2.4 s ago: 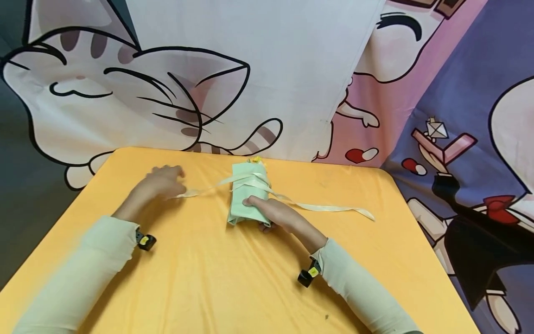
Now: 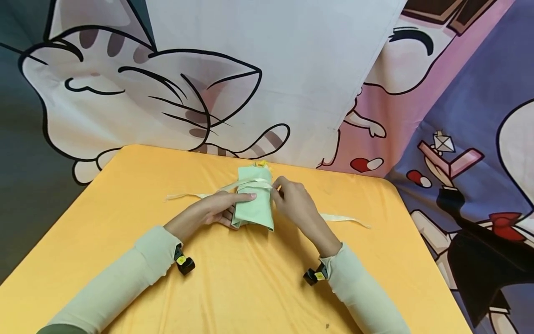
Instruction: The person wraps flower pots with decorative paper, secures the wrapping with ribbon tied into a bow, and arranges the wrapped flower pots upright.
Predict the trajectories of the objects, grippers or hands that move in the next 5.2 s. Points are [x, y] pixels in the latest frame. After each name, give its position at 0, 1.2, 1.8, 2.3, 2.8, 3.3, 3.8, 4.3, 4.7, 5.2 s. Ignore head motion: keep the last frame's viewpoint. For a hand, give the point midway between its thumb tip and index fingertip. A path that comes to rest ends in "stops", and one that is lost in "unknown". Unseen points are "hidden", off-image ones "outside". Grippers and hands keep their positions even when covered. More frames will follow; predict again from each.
left hand: [250, 204] [250, 206] [250, 206] [249, 205] [250, 204] [250, 204] [249, 205] [249, 204] [239, 203] [241, 190]
right hand: [271, 189] [268, 181] [268, 187] [273, 184] [267, 180] [274, 196] [286, 194] [281, 189] [266, 186] [265, 194]

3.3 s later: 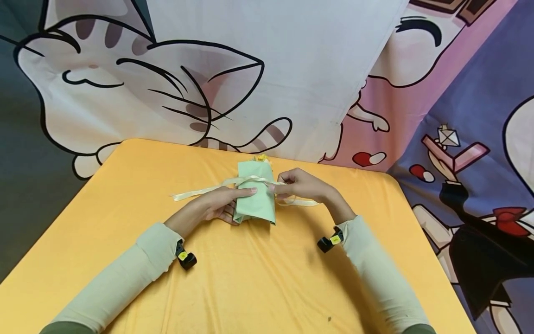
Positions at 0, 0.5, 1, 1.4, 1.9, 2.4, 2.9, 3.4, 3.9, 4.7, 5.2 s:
left hand: [252, 200] [251, 200] [251, 200] [242, 199] [243, 185] [241, 190] [240, 191] [240, 193] [226, 190] [217, 191] [220, 191]
right hand: [277, 191] [288, 189] [284, 184] [269, 181] [268, 189] [286, 195] [284, 199] [272, 194] [276, 198] [290, 203] [292, 202]

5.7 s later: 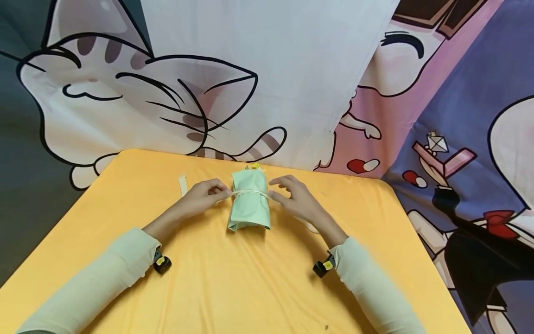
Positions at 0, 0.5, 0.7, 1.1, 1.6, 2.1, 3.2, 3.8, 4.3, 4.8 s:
left hand: [228, 194] [239, 187] [244, 187] [247, 186] [249, 185] [247, 187] [241, 198] [249, 183] [248, 180] [249, 185]
right hand: [269, 189] [250, 191] [249, 192] [252, 188] stops

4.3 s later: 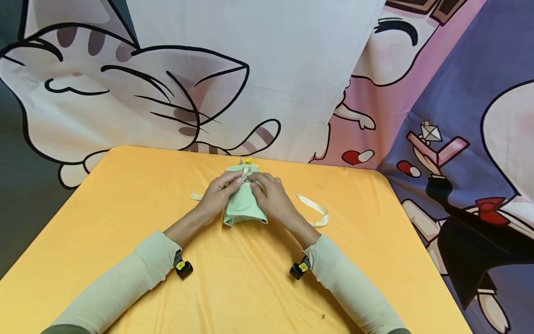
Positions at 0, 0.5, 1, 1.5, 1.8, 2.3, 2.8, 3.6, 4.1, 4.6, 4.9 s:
cream satin ribbon: [245, 177] [248, 179] [248, 179] [247, 178] [247, 178] [246, 179] [256, 187] [253, 182] [250, 180] stops
right hand: [248, 180] [248, 179] [250, 176] [247, 176] [246, 173] [248, 175] [317, 206] [251, 163] [249, 178] [247, 186] [247, 185]

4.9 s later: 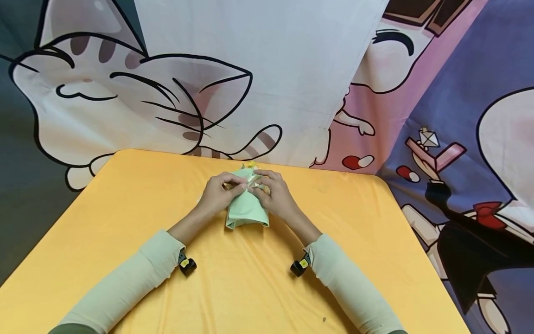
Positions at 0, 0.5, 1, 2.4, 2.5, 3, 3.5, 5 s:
cream satin ribbon: [250, 185] [245, 186] [241, 186] [241, 187] [241, 187] [241, 189] [264, 193] [250, 191]
left hand: [244, 183] [236, 180] [206, 174] [204, 169] [202, 168] [232, 191] [258, 202] [249, 188]

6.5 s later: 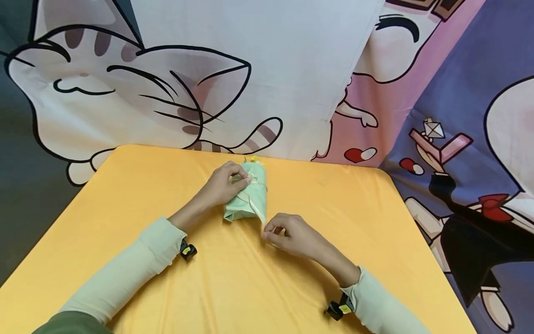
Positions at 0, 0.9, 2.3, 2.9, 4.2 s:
right hand: [259, 240] [261, 236] [267, 189] [254, 176] [254, 177]

